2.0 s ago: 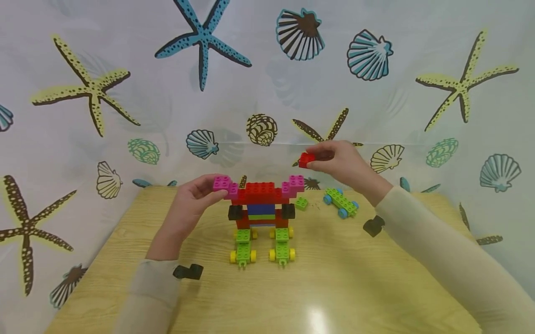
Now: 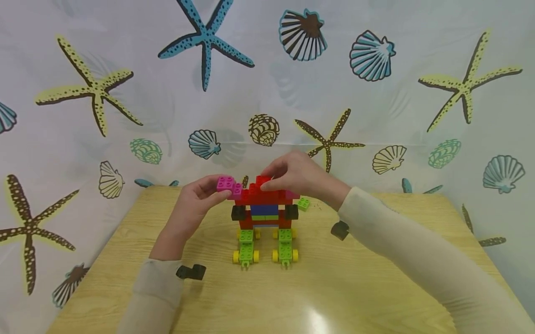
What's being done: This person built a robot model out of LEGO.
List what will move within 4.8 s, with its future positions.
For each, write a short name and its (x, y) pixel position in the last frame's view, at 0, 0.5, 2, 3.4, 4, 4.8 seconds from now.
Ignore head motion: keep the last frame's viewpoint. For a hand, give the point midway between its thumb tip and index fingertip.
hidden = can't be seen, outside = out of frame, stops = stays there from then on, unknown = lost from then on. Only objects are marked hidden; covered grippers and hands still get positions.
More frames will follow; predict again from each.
small lime green LEGO brick: (304, 203) (304, 203) (304, 203) (304, 200) (307, 197) (310, 173)
right hand: (248, 181) (248, 182) (275, 171) (286, 199) (290, 193) (291, 174)

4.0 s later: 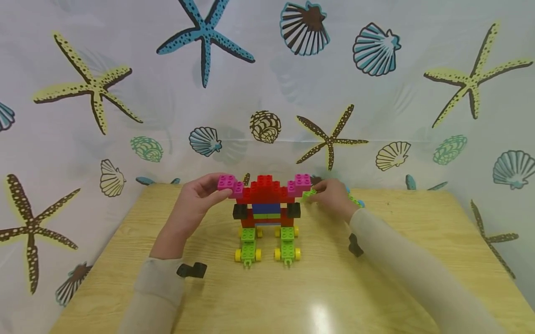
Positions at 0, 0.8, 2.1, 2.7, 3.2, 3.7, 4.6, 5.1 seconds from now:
small lime green LEGO brick: (309, 195) (313, 171) (265, 173) (264, 176) stops
right hand: (292, 191) (293, 172) (252, 172) (251, 176) (251, 177) (255, 175) (319, 178) (335, 195)

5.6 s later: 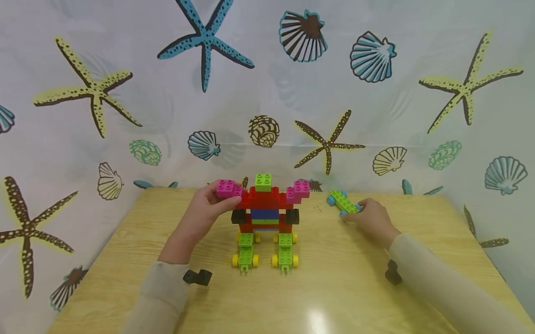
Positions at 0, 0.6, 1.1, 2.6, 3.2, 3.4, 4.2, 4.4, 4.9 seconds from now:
multicolored LEGO robot model: (265, 217) (273, 218) (297, 217) (311, 219) stops
small lime green LEGO brick: (263, 182) (272, 183) (298, 182) (314, 189) (314, 189) (314, 189) hidden hidden hidden
green LEGO car base with blue wheels: (344, 203) (355, 201) (367, 174) (327, 175) (328, 176) (328, 178) (330, 180) (331, 180) (326, 181)
left hand: (230, 188) (238, 190) (260, 189) (281, 170) (281, 174) (281, 175) (280, 179) (280, 179) (271, 192)
right hand: (329, 208) (338, 204) (349, 178) (311, 174) (311, 176) (311, 177) (311, 178) (311, 178) (320, 193)

